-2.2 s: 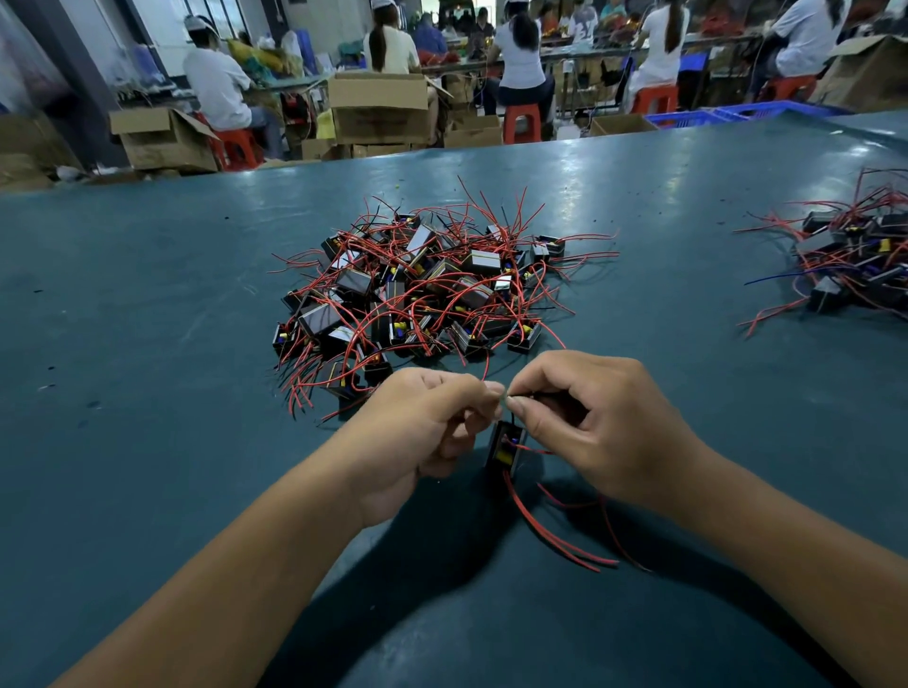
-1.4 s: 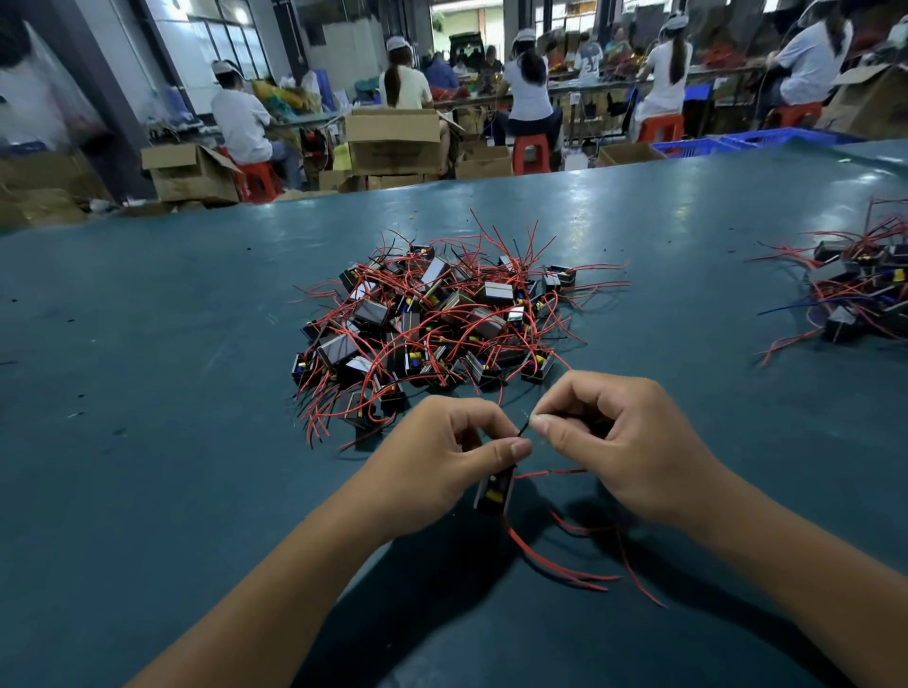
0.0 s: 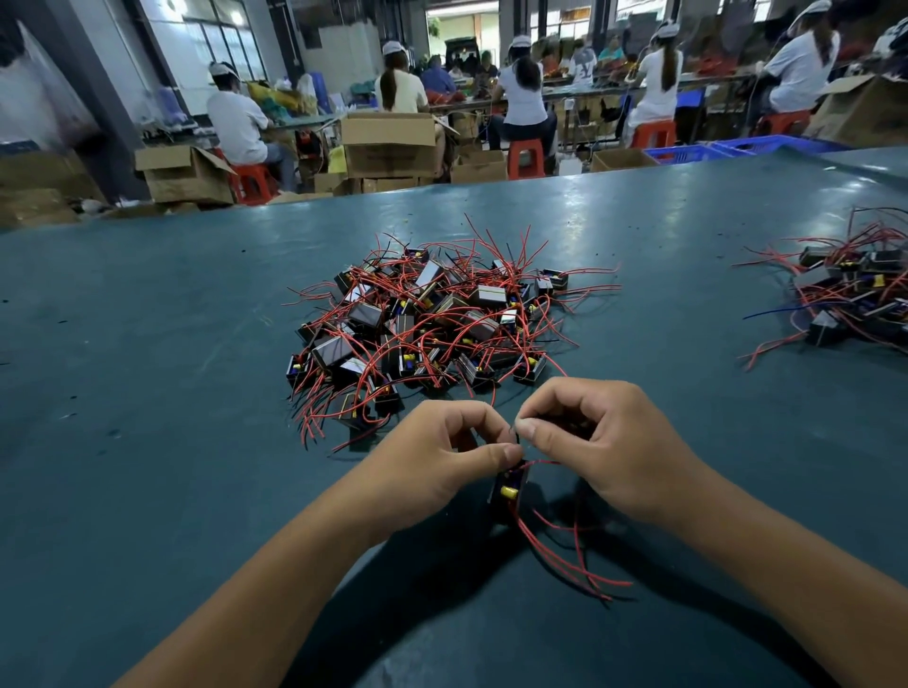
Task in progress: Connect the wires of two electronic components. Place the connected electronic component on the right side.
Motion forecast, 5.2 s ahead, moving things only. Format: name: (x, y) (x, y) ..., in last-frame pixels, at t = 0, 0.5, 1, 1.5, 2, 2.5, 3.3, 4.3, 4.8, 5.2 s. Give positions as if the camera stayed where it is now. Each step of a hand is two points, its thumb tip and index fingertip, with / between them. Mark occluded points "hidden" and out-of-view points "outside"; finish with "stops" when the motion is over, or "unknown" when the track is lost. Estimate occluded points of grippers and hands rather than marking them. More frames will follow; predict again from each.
black electronic module with red and black wires: (508, 488) (495, 478) (485, 470) (485, 457) (503, 429) (523, 423) (575, 388) (885, 350) stops
black electronic module with red and black wires: (573, 424) (604, 457) (603, 451) (586, 457) (540, 460) (543, 449) (607, 375) hidden hidden hidden
black electronic module with red and black wires: (528, 369) (528, 369) (528, 369) (528, 369) (528, 369) (528, 369) (528, 369) (544, 364) (536, 399) (510, 419)
left hand: (526, 448)/(512, 453) (504, 437)/(497, 436) (507, 443)/(497, 443) (507, 456)/(484, 454) (532, 435)/(511, 425) (535, 445)/(517, 405) (499, 422)/(504, 431) (498, 409)/(505, 420) (514, 395)/(520, 410) (501, 420)/(512, 417)
right hand: (521, 426)/(522, 434) (537, 412)/(540, 409) (546, 411)/(549, 408) (552, 455)/(577, 439) (519, 432)/(526, 436) (512, 434)/(516, 435) (579, 393)/(583, 380) (521, 383)/(537, 331) (525, 426)/(538, 340) (536, 430)/(531, 361)

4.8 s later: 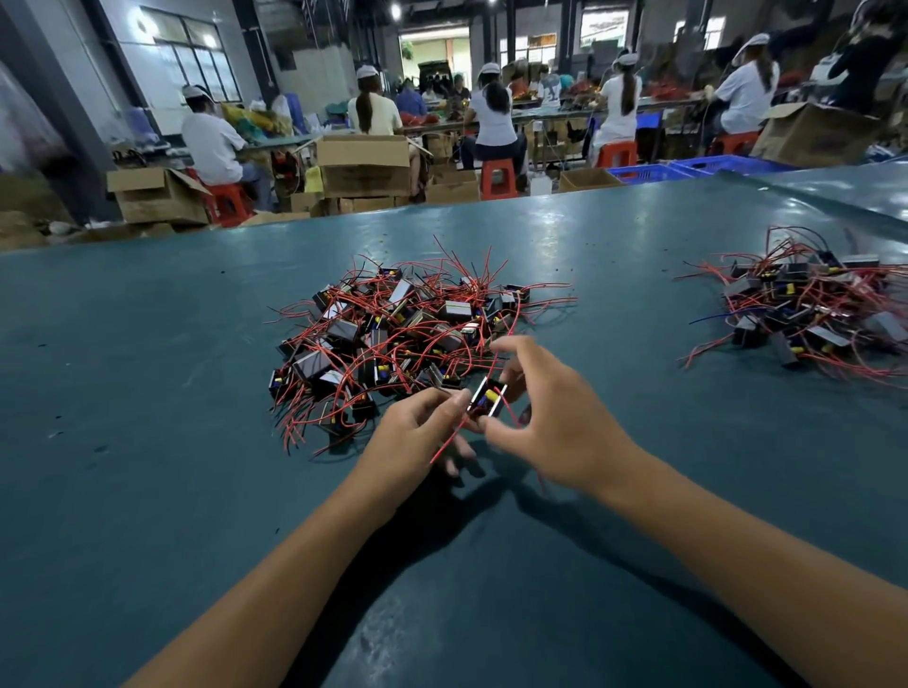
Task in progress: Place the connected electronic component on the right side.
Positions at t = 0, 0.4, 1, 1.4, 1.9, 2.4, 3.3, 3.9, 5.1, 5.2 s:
black electronic module with red and black wires: (487, 399) (467, 419) (479, 395) (464, 408) (469, 432) (454, 453) (456, 443) (459, 457) (420, 455) (420, 455)
black electronic module with red and black wires: hidden hidden hidden hidden hidden (335, 437) (335, 437) (335, 437) (320, 375) (310, 342)
left hand: (468, 396)/(476, 410) (459, 420)/(469, 416) (436, 395)/(475, 390) (470, 412)/(485, 402) (473, 432)/(486, 432) (460, 447)/(483, 450) (464, 440)/(475, 444) (472, 453)/(475, 455) (321, 377)/(324, 371) (308, 341)/(316, 329)
right hand: (478, 423)/(488, 347) (488, 426)/(481, 366) (507, 390)/(522, 409) (464, 432)/(490, 459) (490, 399)/(495, 403) (496, 425)/(517, 434) (486, 439)/(499, 436) (493, 436)/(509, 445) (515, 403)/(523, 413) (516, 403)/(524, 411)

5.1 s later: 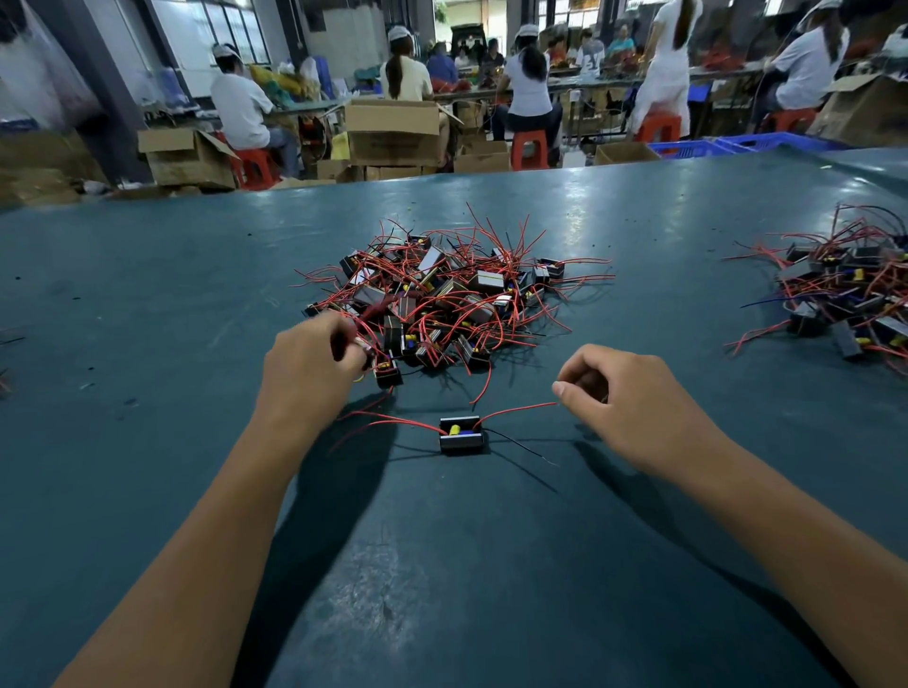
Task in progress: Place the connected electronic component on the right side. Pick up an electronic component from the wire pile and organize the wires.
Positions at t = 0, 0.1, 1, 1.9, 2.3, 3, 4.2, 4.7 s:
black electronic module with red and black wires: (350, 342) (343, 306) (517, 386) (566, 352) (538, 386) (534, 391) (547, 378) (550, 369)
left hand: (352, 344)/(354, 338) (341, 305)/(350, 293) (519, 389)/(522, 377) (507, 392)/(525, 362) (533, 414)/(539, 357) (536, 415)/(528, 375) (507, 376)/(515, 375) (505, 384)/(514, 377)
right hand: (556, 383)/(564, 394) (557, 382)/(566, 392) (527, 389)/(534, 392) (561, 348)/(549, 357) (527, 382)/(536, 406) (530, 381)/(533, 398) (540, 364)/(556, 399) (541, 356)/(560, 391)

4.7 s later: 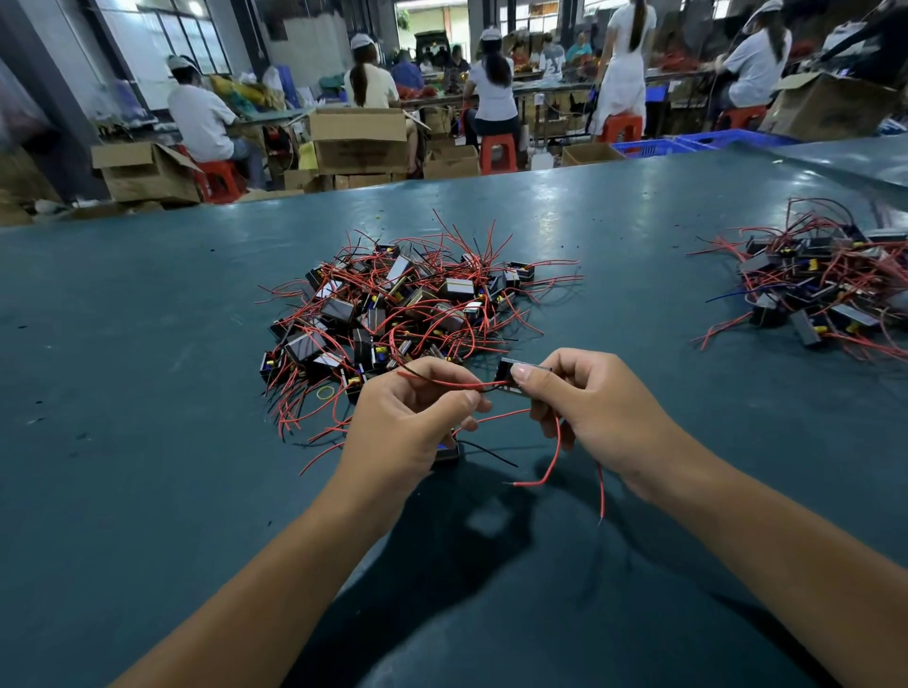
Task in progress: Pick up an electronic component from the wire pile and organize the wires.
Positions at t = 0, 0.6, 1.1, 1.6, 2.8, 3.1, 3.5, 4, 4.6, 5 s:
black electronic module with red and black wires: (444, 450) (444, 450) (444, 450) (444, 450) (444, 450) (444, 450) (444, 450) (435, 447) (402, 463) (402, 463)
black electronic module with red and black wires: (518, 376) (523, 371) (516, 386) (517, 382) (534, 384) (566, 391) (565, 376) (577, 411) (557, 417) (557, 417)
left hand: (474, 393)/(482, 387) (421, 362)/(448, 359) (417, 348)/(417, 361) (399, 357)/(413, 349) (479, 409)/(460, 416) (465, 403)/(470, 405) (464, 372)/(453, 387) (459, 456)/(465, 438) (416, 413)/(429, 413) (360, 364)/(374, 367)
right hand: (509, 363)/(530, 396) (516, 351)/(531, 389) (514, 373)/(523, 399) (517, 373)/(528, 398) (525, 364)/(542, 389) (557, 376)/(573, 391) (561, 360)/(570, 374) (565, 397)/(582, 409) (527, 372)/(518, 353) (529, 409)/(475, 368)

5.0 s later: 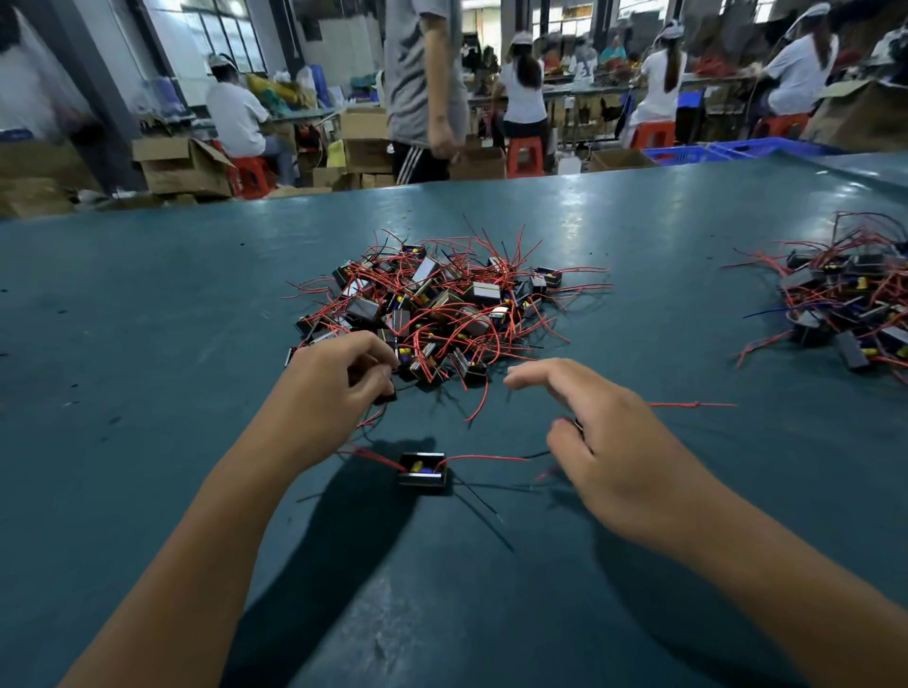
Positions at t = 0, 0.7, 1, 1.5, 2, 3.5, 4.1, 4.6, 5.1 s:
black electronic module with red and black wires: (423, 471) (425, 479) (427, 479) (428, 480) (441, 463) hidden (441, 483) (451, 487) (454, 489)
black electronic module with red and black wires: (579, 430) (608, 426) (612, 425) (602, 438) (611, 455) (574, 441) hidden hidden hidden
left hand: (384, 367)/(398, 370) (457, 454)/(455, 463) (447, 459)/(455, 458) (442, 465)/(447, 459) (481, 466)/(478, 463) (499, 421)/(489, 425) (490, 419)/(484, 426) (501, 426)/(497, 435) (504, 423)/(499, 433)
right hand: (557, 423)/(503, 378) (561, 444)/(568, 420) (566, 436)/(571, 425) (590, 416)/(583, 412) (583, 422)/(606, 418) (524, 419)/(526, 412) (520, 417)/(518, 423) (526, 407)/(522, 418) (521, 407)/(521, 420)

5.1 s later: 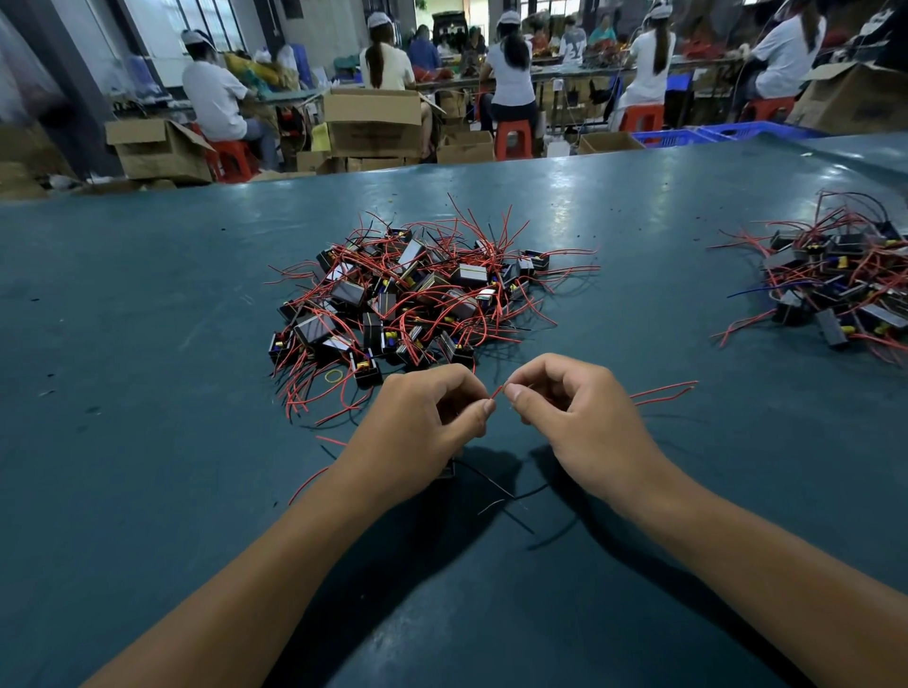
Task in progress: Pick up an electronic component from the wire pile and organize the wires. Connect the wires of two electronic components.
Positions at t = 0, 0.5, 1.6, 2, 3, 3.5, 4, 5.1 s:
black electronic module with red and black wires: (441, 468) (443, 469) (444, 469) (441, 464) (444, 467) (445, 466) (449, 468) (461, 476)
left hand: (490, 402)/(486, 412) (491, 401)/(487, 413) (503, 390)/(495, 388) (493, 405)/(491, 411) (492, 400)/(498, 398) (487, 396)/(490, 399) (495, 397)/(493, 400) (499, 402)/(499, 405)
right hand: (507, 386)/(507, 398) (503, 388)/(509, 397) (506, 402)/(507, 410) (495, 393)/(509, 377) (504, 384)/(510, 393) (522, 374)/(502, 386) (509, 387)/(500, 390) (503, 389)/(506, 398)

